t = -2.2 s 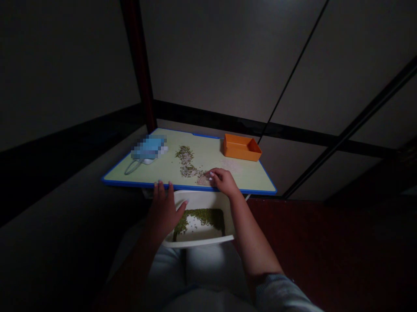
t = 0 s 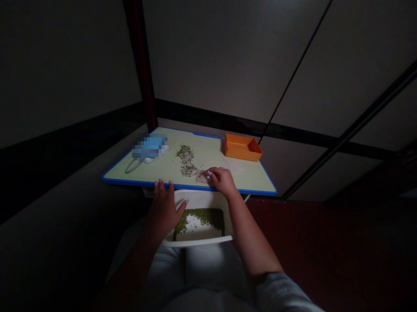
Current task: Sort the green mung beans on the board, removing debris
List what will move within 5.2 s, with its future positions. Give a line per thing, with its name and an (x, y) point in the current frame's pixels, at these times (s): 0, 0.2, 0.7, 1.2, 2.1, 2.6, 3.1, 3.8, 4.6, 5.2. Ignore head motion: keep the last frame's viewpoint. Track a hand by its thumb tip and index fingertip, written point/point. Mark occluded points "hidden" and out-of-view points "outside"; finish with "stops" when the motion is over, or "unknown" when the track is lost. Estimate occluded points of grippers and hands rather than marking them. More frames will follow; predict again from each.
small translucent pink plastic scraper: (203, 178) (200, 179) (202, 179) (210, 175) (214, 175) (212, 173) (212, 173) (212, 172) (217, 170) (225, 169)
right hand: (210, 173)/(206, 173) (207, 175)/(202, 174) (209, 173)/(207, 175) (217, 172)/(217, 173) (222, 169)/(219, 170) (218, 168)/(216, 170) (219, 170)/(220, 173) (217, 169)/(217, 172) (223, 168)/(224, 171) (231, 167)/(232, 171)

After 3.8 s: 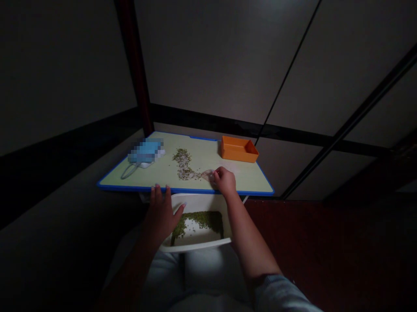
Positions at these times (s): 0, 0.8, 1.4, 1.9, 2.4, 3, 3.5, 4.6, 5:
small translucent pink plastic scraper: (209, 175) (214, 173) (222, 172) (218, 171) (211, 167) (198, 169) (207, 175) stops
right hand: (214, 172)/(214, 174) (220, 170)/(221, 174) (228, 170)/(229, 173) (225, 168)/(226, 170) (217, 164)/(219, 167) (203, 163)/(204, 165) (212, 170)/(210, 172) (214, 172)/(212, 174) (217, 171)/(216, 174)

